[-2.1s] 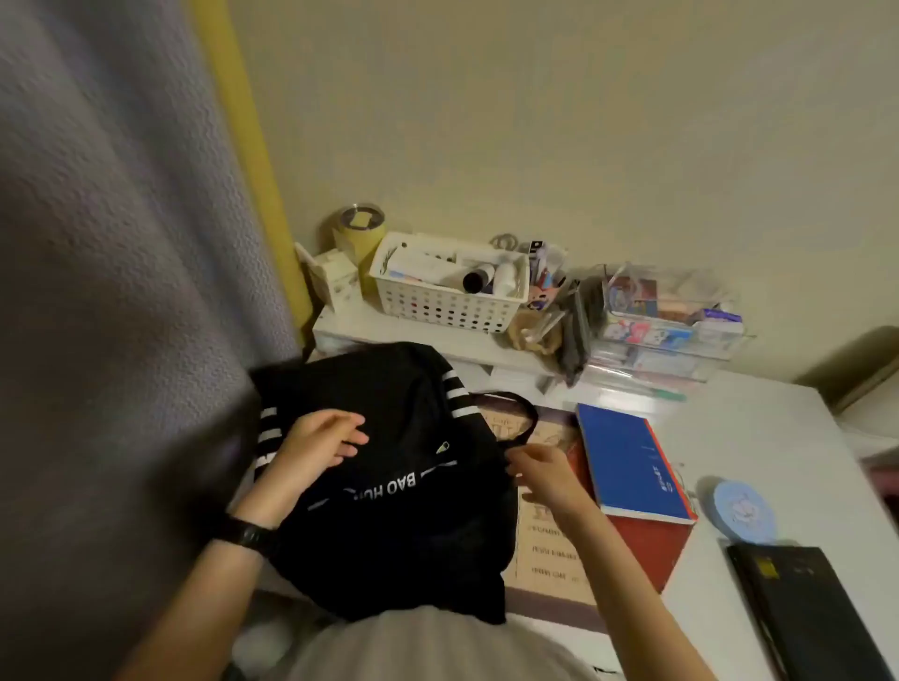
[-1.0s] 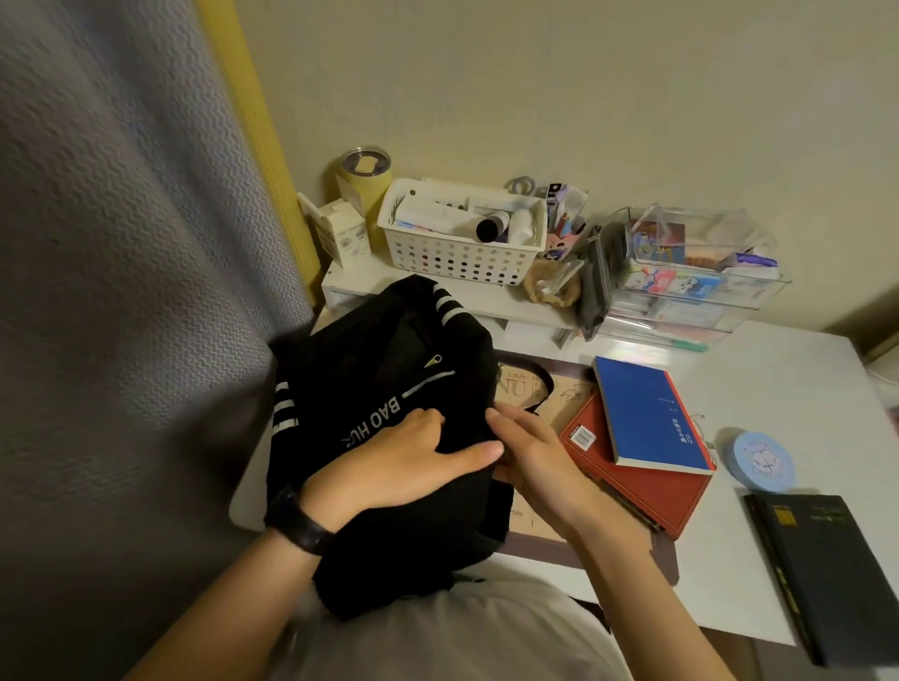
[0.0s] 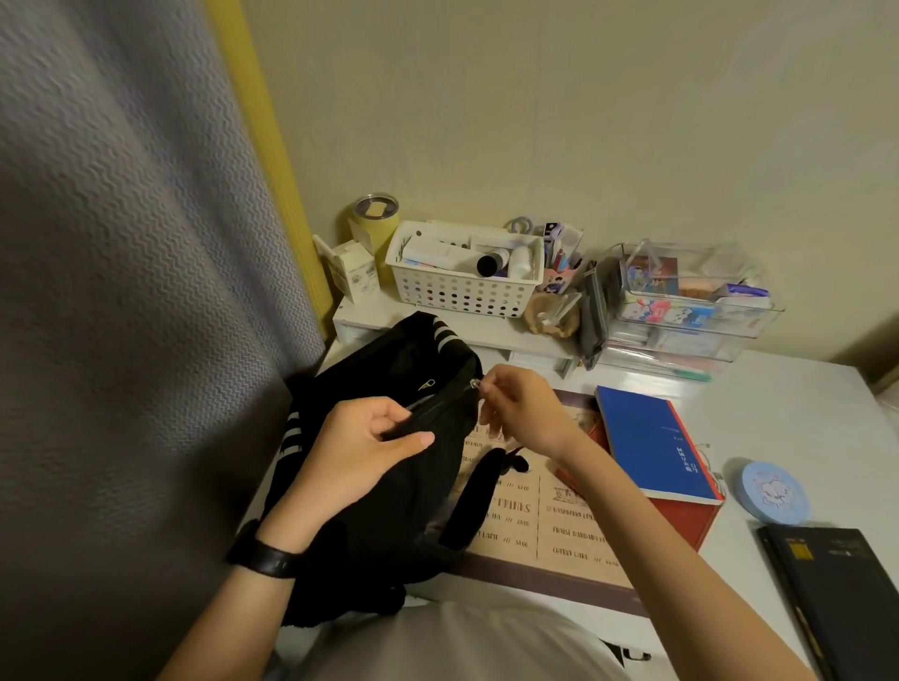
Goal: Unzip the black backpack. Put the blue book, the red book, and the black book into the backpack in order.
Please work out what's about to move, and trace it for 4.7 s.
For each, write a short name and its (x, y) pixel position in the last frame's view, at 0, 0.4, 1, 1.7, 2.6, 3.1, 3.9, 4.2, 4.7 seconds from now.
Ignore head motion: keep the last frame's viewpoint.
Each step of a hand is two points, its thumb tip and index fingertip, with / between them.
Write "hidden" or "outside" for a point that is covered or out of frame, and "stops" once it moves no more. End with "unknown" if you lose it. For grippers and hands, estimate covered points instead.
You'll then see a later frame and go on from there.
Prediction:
black backpack: (379, 484) (404, 467) (416, 449) (398, 437) (432, 438) (440, 440) (439, 456) (437, 450) (442, 445)
left hand: (430, 434)/(420, 424) (497, 438)/(501, 374) (442, 386)/(448, 381) (363, 362)/(374, 416) (291, 381)/(263, 357) (380, 350)/(367, 337) (405, 448)/(401, 401) (402, 350)/(387, 356) (402, 339)/(387, 344)
right hand: (484, 383)/(483, 400) (472, 370)/(473, 408) (467, 386)/(468, 392) (397, 406)/(402, 426) (397, 278)/(398, 297) (432, 253)/(420, 243) (480, 396)/(462, 374) (452, 442)/(431, 420) (458, 495)/(450, 491)

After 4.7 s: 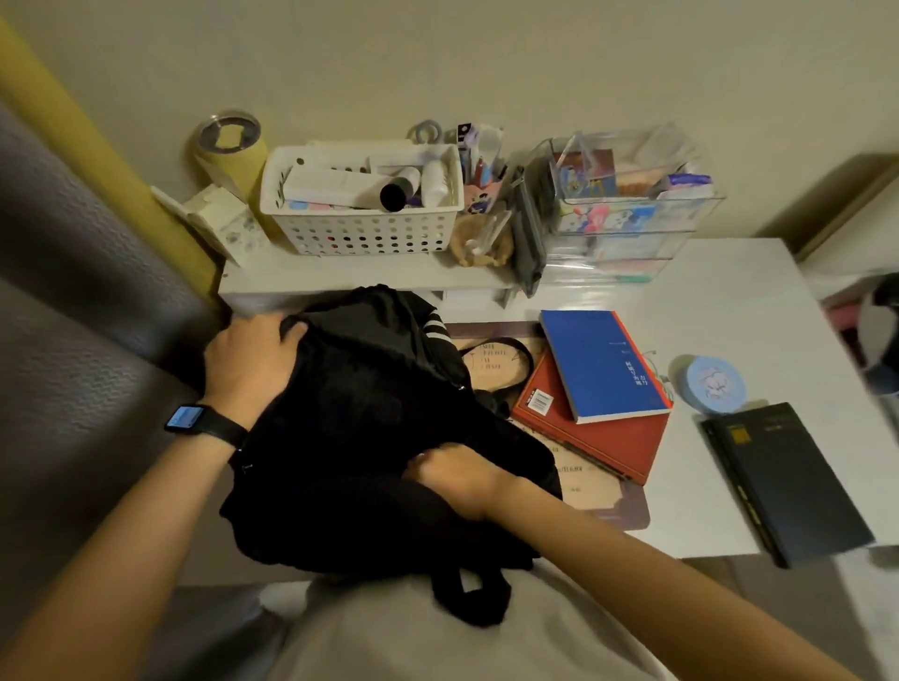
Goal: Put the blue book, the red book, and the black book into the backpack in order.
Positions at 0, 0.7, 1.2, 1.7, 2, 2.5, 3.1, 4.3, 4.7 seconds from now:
black backpack: (379, 435) (392, 435) (393, 435) (396, 440) (382, 457) (372, 446) (376, 453) (395, 458) (390, 463)
blue book: (603, 364) (601, 358) (599, 332) (584, 324) (428, 427) (427, 452) (405, 439) (438, 410) (418, 400)
left hand: (300, 320)/(284, 328) (324, 352)/(314, 363) (324, 357)/(316, 368) (325, 342)/(317, 358) (325, 333)/(316, 351) (335, 349)/(325, 368) (334, 340)/(324, 357) (393, 377)/(411, 354) (371, 302)/(385, 292)
right hand: (410, 481)/(401, 475) (589, 424)/(606, 365) (613, 366)/(616, 362) (659, 310)/(631, 313) (474, 419)/(458, 413) (470, 500)/(514, 448) (444, 444)/(438, 448) (444, 427)/(451, 423) (440, 435)/(444, 421)

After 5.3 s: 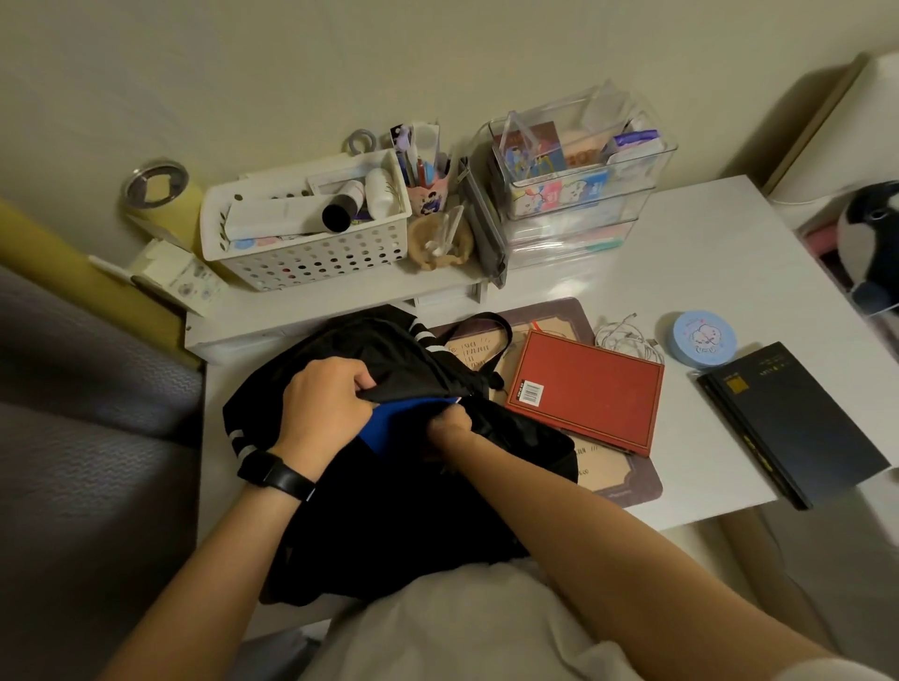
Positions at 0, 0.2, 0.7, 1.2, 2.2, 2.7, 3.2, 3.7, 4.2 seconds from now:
black backpack: (393, 463) (384, 468) (394, 456) (398, 450) (372, 457) (387, 449) (382, 467) (389, 464) (390, 460)
blue book: (398, 421) (405, 420) (441, 426) (441, 426) (441, 426) (441, 426) (441, 426) hidden hidden
red book: (587, 390) (587, 390) (584, 389) (595, 335) (514, 382) (567, 416) (445, 453) (421, 430) (396, 429)
left hand: (374, 396)/(376, 393) (381, 394)/(380, 390) (399, 415)/(401, 404) (426, 440)/(420, 397) (463, 403)/(456, 385) (395, 466)/(388, 427) (365, 370)/(353, 384) (377, 383)/(366, 384) (372, 396)/(366, 394)
right hand: (434, 422)/(431, 425) (446, 425)/(445, 441) (601, 390)/(624, 411) (610, 339)/(641, 340) (581, 374)/(558, 365) (632, 411)/(608, 405) (493, 429)/(483, 423) (442, 419)/(445, 416) (424, 403)/(442, 415)

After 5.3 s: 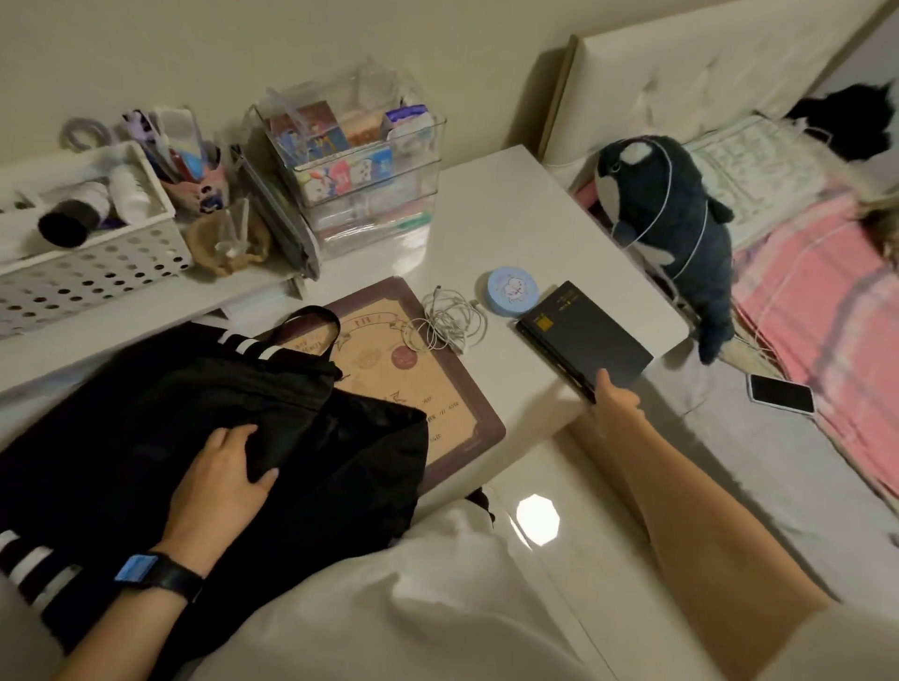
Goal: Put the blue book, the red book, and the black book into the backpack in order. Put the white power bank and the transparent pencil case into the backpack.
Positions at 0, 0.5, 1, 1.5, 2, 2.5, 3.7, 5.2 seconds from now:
black backpack: (218, 470) (224, 464) (196, 532) (196, 532) (196, 532) (227, 479) (208, 469) (239, 475)
black book: (584, 340) (580, 329) (321, 344) (165, 430) (281, 372) (393, 384) (256, 422) hidden
left hand: (273, 475)/(250, 431) (280, 438)/(276, 410) (207, 336)/(296, 350) (39, 412)/(72, 381) (167, 400)/(162, 351) (247, 504)/(230, 457) (159, 418)/(163, 386) (209, 450)/(200, 414)
right hand: (602, 377)/(614, 398) (588, 349)/(587, 365) (376, 396)/(413, 397) (334, 353)/(316, 339) (366, 345)/(359, 344) (453, 368)/(446, 367) (231, 440)/(246, 467) (164, 326)/(176, 364)

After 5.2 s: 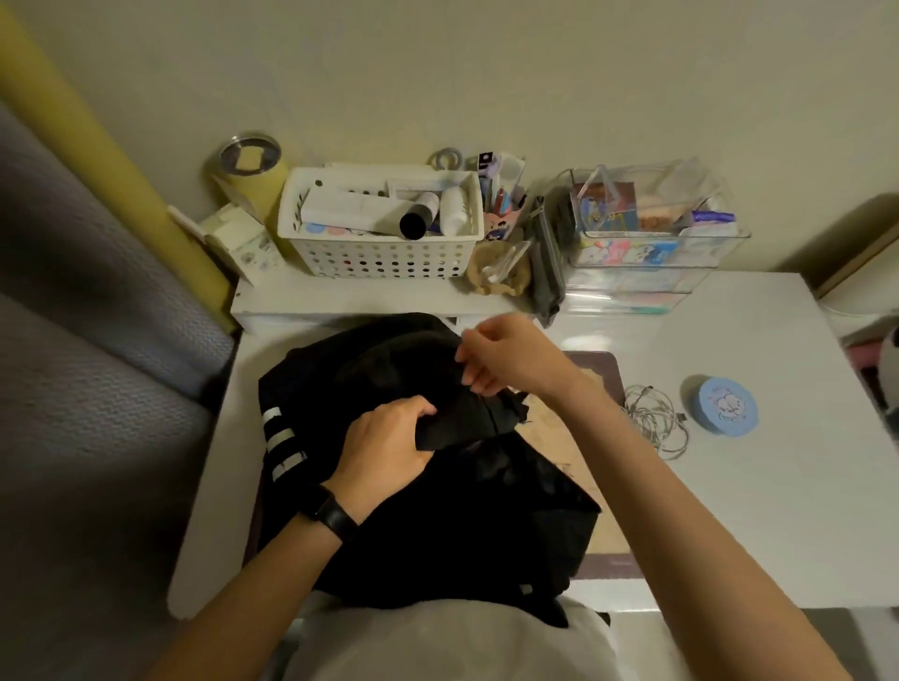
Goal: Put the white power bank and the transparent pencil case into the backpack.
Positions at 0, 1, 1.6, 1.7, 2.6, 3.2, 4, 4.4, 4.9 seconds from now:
white power bank: (351, 211) (329, 195) (338, 209) (338, 255) (533, 568) (382, 554) (362, 503) (355, 491) (364, 493)
left hand: (432, 440)/(437, 407) (356, 316)/(367, 308) (248, 240)/(310, 242) (222, 239)/(305, 216) (393, 535)/(387, 459) (337, 443)/(320, 450) (351, 466)/(334, 474) (352, 457)/(332, 467) (354, 447)/(330, 459)
right hand: (465, 334)/(459, 368) (374, 213)/(370, 203) (374, 218)/(372, 239) (381, 266)/(373, 285) (561, 509)/(546, 502) (407, 507)/(400, 505) (359, 525)/(359, 522) (346, 481)/(329, 476) (395, 465)/(380, 495)

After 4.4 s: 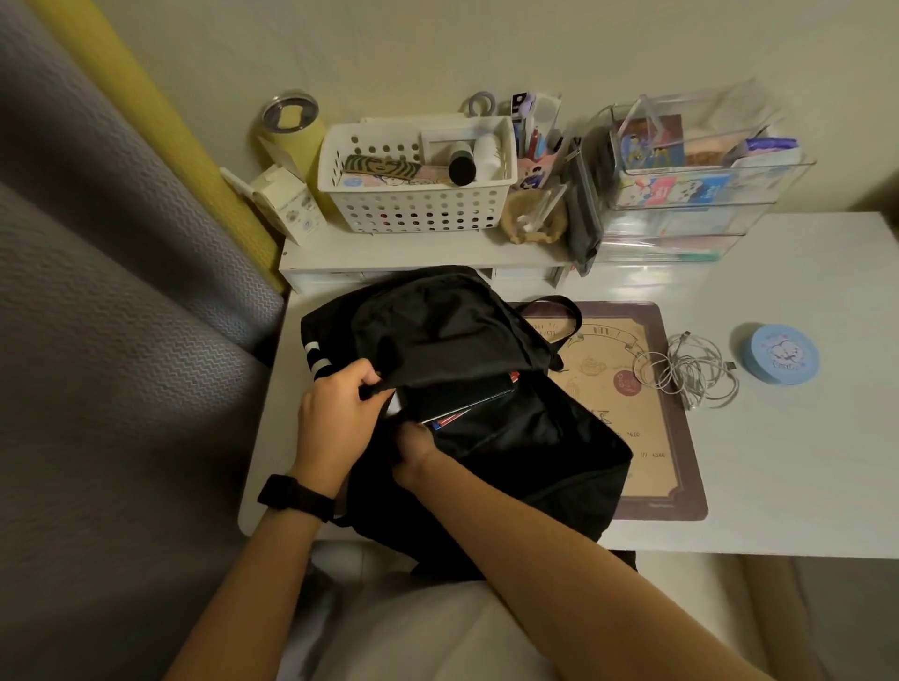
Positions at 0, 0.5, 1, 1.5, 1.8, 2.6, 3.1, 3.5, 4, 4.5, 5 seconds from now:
black backpack: (464, 414) (460, 407) (462, 415) (462, 406) (463, 409) (435, 418) (449, 425) (465, 428) (466, 438) (462, 428) (452, 432)
transparent pencil case: (582, 208) (582, 208) (582, 199) (600, 214) (623, 281) (533, 421) (542, 483) (423, 434) (404, 417) (401, 411) hidden
left hand: (392, 389)/(374, 395) (393, 380)/(371, 389) (416, 386)/(400, 368) (425, 402)/(421, 373) (474, 397)/(465, 372) (529, 470)/(538, 412) (407, 424)/(394, 420) (367, 365)/(352, 372) (376, 379)/(364, 382) (384, 390)/(371, 391) (391, 437)/(360, 400)
right hand: (387, 420)/(372, 416) (433, 405)/(419, 432) (582, 235)/(580, 248) (607, 259)/(614, 257) (652, 297)/(640, 330) (559, 393)/(513, 399) (538, 491)/(519, 476) (406, 425)/(401, 440) (393, 398)/(396, 390) (418, 437)/(434, 412) (434, 447)/(421, 442)

